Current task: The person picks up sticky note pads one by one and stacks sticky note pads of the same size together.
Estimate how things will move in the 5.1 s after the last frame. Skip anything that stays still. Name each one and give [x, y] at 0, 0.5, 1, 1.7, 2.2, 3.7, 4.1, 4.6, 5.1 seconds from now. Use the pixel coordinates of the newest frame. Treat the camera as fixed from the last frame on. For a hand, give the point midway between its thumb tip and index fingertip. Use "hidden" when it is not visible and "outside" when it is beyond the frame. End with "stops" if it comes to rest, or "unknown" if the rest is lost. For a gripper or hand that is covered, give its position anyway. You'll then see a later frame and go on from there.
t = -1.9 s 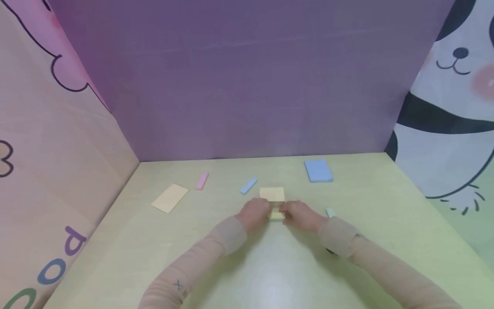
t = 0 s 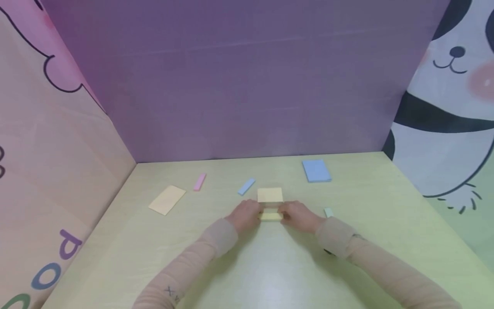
narrow blue sticky note pad: [246, 186] [246, 186] [246, 186] [246, 186] [248, 185] [249, 187] [246, 187] [247, 187] [255, 193]
left hand: [260, 218] [259, 218] [244, 209] [243, 188] [245, 189] [244, 190] [241, 190] [243, 191] [250, 196]

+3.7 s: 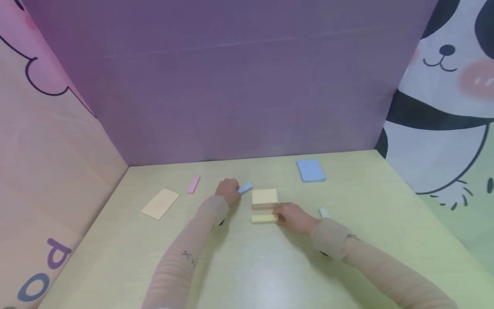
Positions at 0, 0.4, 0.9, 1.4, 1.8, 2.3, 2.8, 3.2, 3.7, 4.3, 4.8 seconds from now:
narrow blue sticky note pad: [244, 189] [240, 189] [241, 188] [250, 194] [254, 201] [253, 206] [254, 210] [258, 214] [260, 216] [262, 216] [265, 216]
left hand: [239, 192] [236, 192] [238, 192] [245, 198] [249, 204] [249, 209] [250, 214] [253, 216] [255, 218] [257, 220] [261, 219]

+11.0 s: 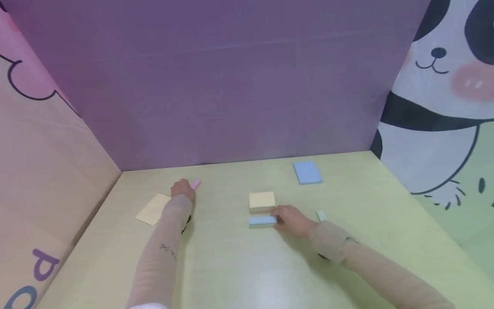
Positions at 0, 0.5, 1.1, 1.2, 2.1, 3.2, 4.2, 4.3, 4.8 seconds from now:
narrow pink sticky note pad: [194, 185] [194, 184] [197, 186] [199, 186] [209, 187] [224, 196] [246, 207] [248, 207] [253, 210]
left hand: [190, 189] [191, 188] [198, 186] [200, 186] [208, 190] [223, 197] [242, 209] [244, 209] [249, 213]

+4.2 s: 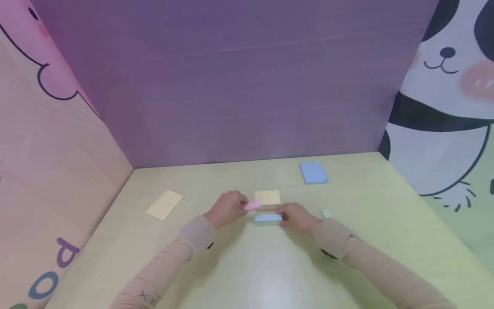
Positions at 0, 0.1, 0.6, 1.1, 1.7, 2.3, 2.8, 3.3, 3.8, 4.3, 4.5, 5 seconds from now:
narrow pink sticky note pad: [252, 206] [253, 207] [259, 210] [264, 213] [270, 216] stops
left hand: [248, 208] [250, 209] [255, 212] [261, 215] [266, 218] [268, 218] [269, 218] [269, 218] [263, 219] stops

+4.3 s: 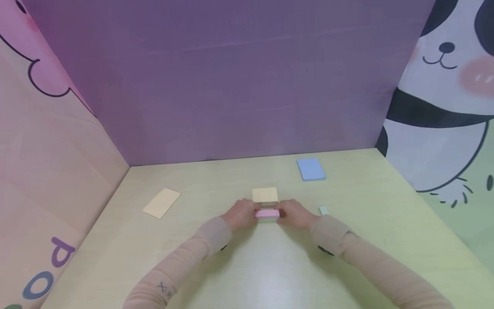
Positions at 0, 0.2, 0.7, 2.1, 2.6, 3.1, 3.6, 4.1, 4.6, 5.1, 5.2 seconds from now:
narrow pale green sticky note pad: [324, 211] [324, 211] [324, 211] [324, 211] [328, 221] [322, 220] [317, 218] stops
right hand: [277, 218] [277, 218] [277, 218] [318, 204] [326, 213] [326, 217] stops

